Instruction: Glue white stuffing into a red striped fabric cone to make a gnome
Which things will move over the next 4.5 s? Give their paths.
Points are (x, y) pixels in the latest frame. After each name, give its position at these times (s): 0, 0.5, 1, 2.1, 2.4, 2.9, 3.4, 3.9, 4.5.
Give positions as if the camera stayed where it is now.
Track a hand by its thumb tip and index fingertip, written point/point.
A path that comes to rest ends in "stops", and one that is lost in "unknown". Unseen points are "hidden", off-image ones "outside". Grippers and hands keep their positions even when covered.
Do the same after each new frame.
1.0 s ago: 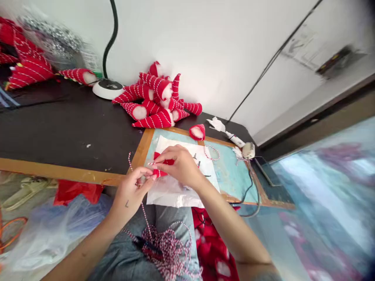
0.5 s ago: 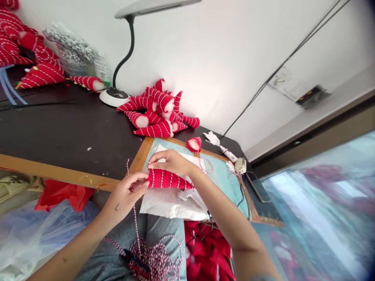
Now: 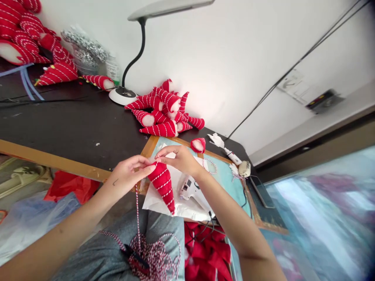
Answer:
red striped stuffed fabric cone: (162, 184) (180, 142) (173, 155) (161, 174) (161, 176) (163, 175) stops
white hot glue gun: (193, 191) (193, 191) (193, 191) (193, 191) (193, 191) (193, 188) (170, 228) (167, 223) (168, 227)
left hand: (154, 166)/(151, 167) (181, 121)/(178, 122) (166, 168)/(167, 170) (154, 191)/(154, 193) (154, 191)/(157, 194) (156, 189)/(159, 191) (153, 189)/(152, 192) stops
right hand: (155, 160)/(154, 161) (181, 115)/(177, 117) (172, 169)/(168, 171) (158, 192)/(156, 198) (175, 198)/(170, 194) (199, 202)/(198, 190) (163, 243)/(166, 245) (162, 238)/(165, 241) (164, 240)/(167, 247)

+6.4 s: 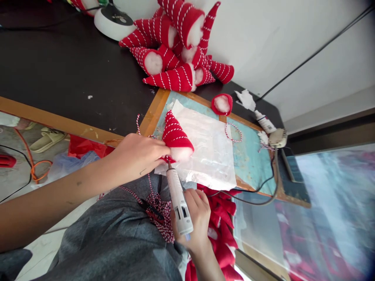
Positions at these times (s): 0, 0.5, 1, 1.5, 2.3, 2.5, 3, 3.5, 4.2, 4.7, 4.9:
red striped stuffed fabric cone: (176, 137) (176, 137) (177, 137) (178, 139) (178, 135) (174, 137) (168, 140) (167, 151) (163, 148) (173, 144) (171, 142)
white hot glue gun: (179, 200) (177, 201) (179, 198) (233, 165) (216, 143) stops
left hand: (163, 157)/(163, 159) (164, 157)/(162, 160) (165, 159)/(168, 160) (156, 150)/(170, 159) (172, 160)/(184, 161) (166, 152)/(172, 149) (149, 144)/(152, 132) (173, 131)/(176, 133) (172, 128)/(167, 110) (174, 138)/(174, 120) (178, 136)/(174, 118)
right hand: (174, 209)/(177, 211) (173, 207)/(178, 210) (175, 206)/(179, 208) (231, 178)/(230, 174) (186, 157)/(188, 145) (180, 160)/(178, 154) (170, 171)/(160, 168) (179, 180)/(173, 160) (166, 171)/(159, 165) (190, 160)/(197, 144) (193, 164)/(194, 147)

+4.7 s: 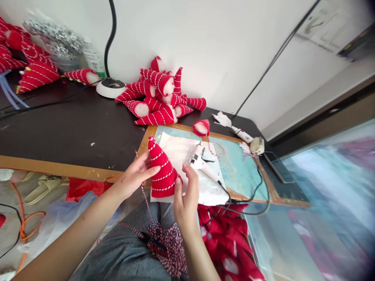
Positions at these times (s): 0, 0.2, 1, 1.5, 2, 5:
red striped stuffed fabric cone: (162, 170) (160, 169) (153, 175) (154, 175) (155, 178) (141, 164)
left hand: (161, 166)/(161, 151) (164, 164)/(161, 149) (157, 160)/(156, 159) (158, 158)/(159, 161) (161, 158)/(159, 163) (136, 159)/(149, 144)
right hand: (179, 181)/(181, 167) (180, 185)/(179, 170) (171, 213)/(164, 197) (172, 204)/(168, 199) (174, 197)/(168, 195) unknown

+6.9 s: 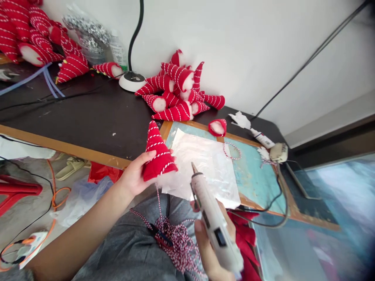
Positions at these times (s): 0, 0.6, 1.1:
red striped stuffed fabric cone: (158, 155) (138, 137) hidden
left hand: (157, 151)/(165, 143) (140, 126)/(147, 127) unknown

